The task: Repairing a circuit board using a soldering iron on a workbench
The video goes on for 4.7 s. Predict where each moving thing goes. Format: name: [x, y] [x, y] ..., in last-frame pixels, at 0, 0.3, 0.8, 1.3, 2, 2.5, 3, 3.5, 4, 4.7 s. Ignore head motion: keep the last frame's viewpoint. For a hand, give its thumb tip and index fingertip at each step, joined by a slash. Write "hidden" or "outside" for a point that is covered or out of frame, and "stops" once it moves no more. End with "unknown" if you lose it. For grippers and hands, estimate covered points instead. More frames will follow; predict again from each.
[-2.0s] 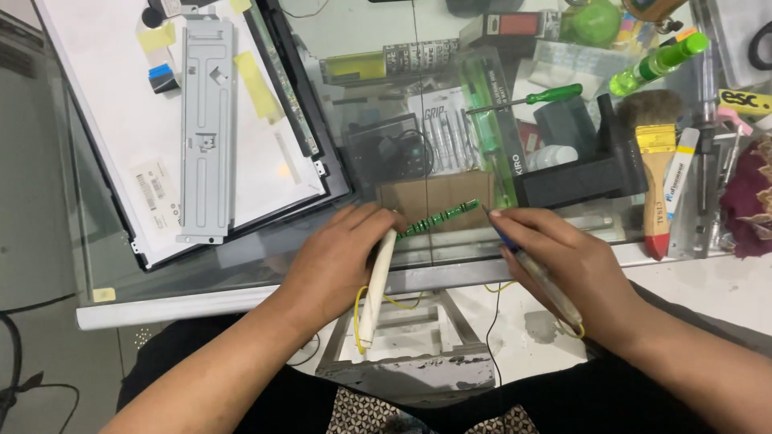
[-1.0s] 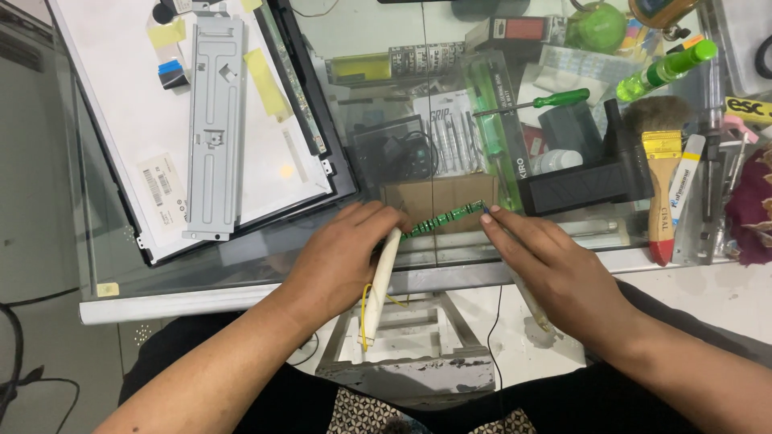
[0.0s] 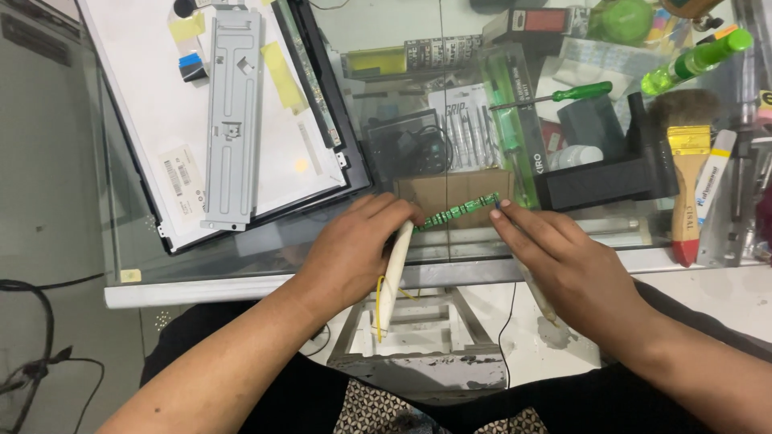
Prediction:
white tube test probe with yellow wire: [393, 276] [346, 237] [352, 219] [357, 219] [358, 219] [360, 218] [362, 218] stops
left hand: [401, 245]/[419, 227] [404, 216]/[410, 211] [405, 225]/[398, 230] [407, 225]/[400, 230] [407, 226]/[402, 231] stops
right hand: [559, 255]/[495, 216] [554, 255]/[496, 217] [555, 258]/[494, 216] [549, 257]/[494, 216] [547, 255]/[494, 216] [544, 255]/[495, 216] [553, 256]/[494, 216] [549, 257]/[496, 216] [539, 252]/[495, 218] [529, 257]/[492, 217]

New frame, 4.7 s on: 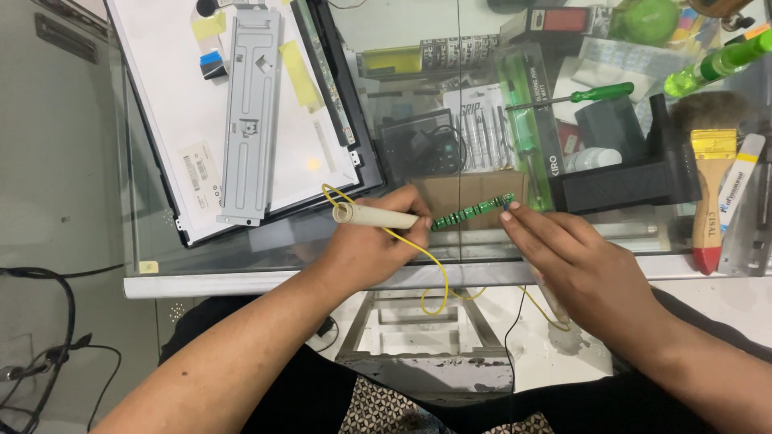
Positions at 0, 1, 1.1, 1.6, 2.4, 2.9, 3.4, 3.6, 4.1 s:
right hand: [542, 260]/[506, 219] [543, 262]/[505, 218] [556, 254]/[506, 218] [543, 262]/[506, 217] [565, 256]/[505, 218] [539, 262]/[506, 219] [561, 254]/[507, 217] [562, 255]/[506, 217] [547, 261]/[505, 218]

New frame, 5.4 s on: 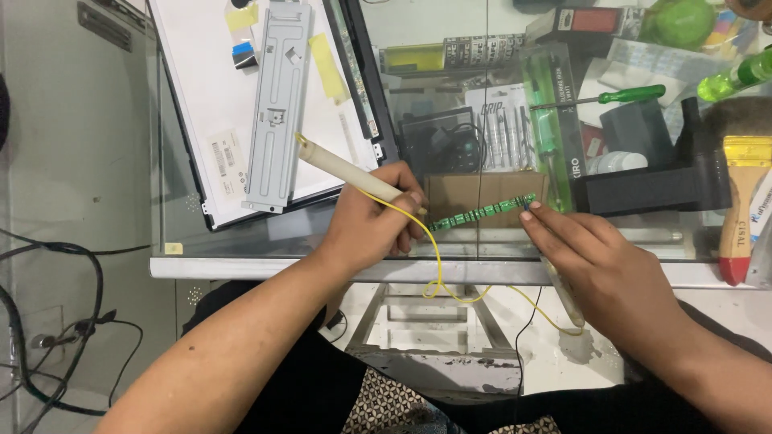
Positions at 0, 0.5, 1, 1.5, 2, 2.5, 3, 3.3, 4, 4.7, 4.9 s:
white tube test probe with yellow wire: [359, 178] [334, 210] [366, 205] [368, 198] stops
left hand: [413, 203]/[418, 206] [398, 221]/[399, 223] [415, 223]/[412, 227] [415, 219]/[413, 221] [414, 222]/[416, 222] [416, 221]/[416, 222] [416, 222]/[417, 222] [415, 221]/[417, 220] [417, 211]/[414, 219] stops
right hand: [587, 262]/[525, 219] [587, 257]/[526, 218] [584, 257]/[525, 218] [580, 255]/[524, 218] [588, 257]/[525, 219] [582, 259]/[526, 218] [563, 261]/[536, 211] [543, 256]/[534, 208] [550, 259]/[533, 212] [565, 257]/[533, 213] [567, 256]/[534, 213]

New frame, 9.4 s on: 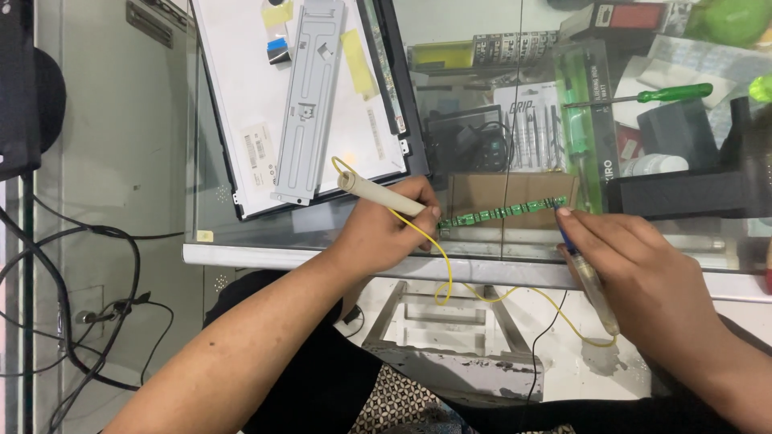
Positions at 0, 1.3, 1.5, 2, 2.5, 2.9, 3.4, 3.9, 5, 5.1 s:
white tube test probe with yellow wire: [385, 197] [427, 238] [432, 231] [440, 231] [439, 230] [417, 220] [380, 221] [386, 216] stops
clear test probe with blue tip: [586, 272] [586, 275] [595, 274] [600, 289] [591, 289] [587, 284] [583, 281] stops
narrow green circuit board: [503, 212] [526, 210] [529, 210] [533, 210] [532, 210] [524, 210] [507, 212] stops
left hand: [435, 213]/[429, 219] [484, 222]/[490, 214] [482, 213]/[493, 206] [489, 215]/[495, 208] [487, 216]/[494, 207] [470, 208]/[480, 189] [434, 221]/[433, 227] [441, 219]/[436, 225] stops
right hand: [612, 263]/[562, 215] [587, 263]/[563, 216] [596, 263]/[567, 215] [614, 270]/[582, 229] [622, 270]/[567, 223] [621, 270]/[566, 220] [613, 270]/[564, 221] [625, 270]/[566, 219] stops

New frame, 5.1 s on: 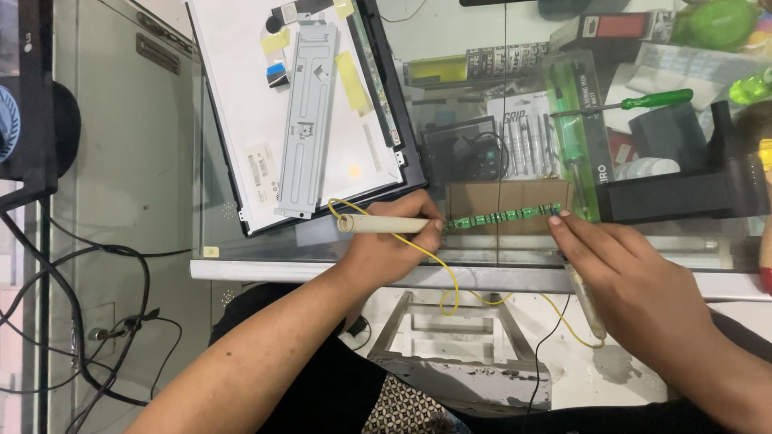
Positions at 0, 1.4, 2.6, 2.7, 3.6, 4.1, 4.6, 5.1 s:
white tube test probe with yellow wire: [385, 224] [382, 219] [382, 219] [382, 215] [458, 287] [449, 283] [385, 205] [391, 202]
clear test probe with blue tip: [577, 281] [577, 281] [576, 282] [575, 280] [595, 287] [589, 285] stops
narrow green circuit board: [502, 217] [501, 216] [500, 217] [498, 218] [530, 214] [528, 215] [504, 216] [504, 218]
left hand: [438, 225]/[432, 231] [438, 221]/[432, 227] [436, 223]/[430, 231] [434, 223]/[430, 229] [476, 252]/[494, 237] [485, 258]/[496, 232] [440, 216]/[440, 220] [442, 213]/[440, 221]

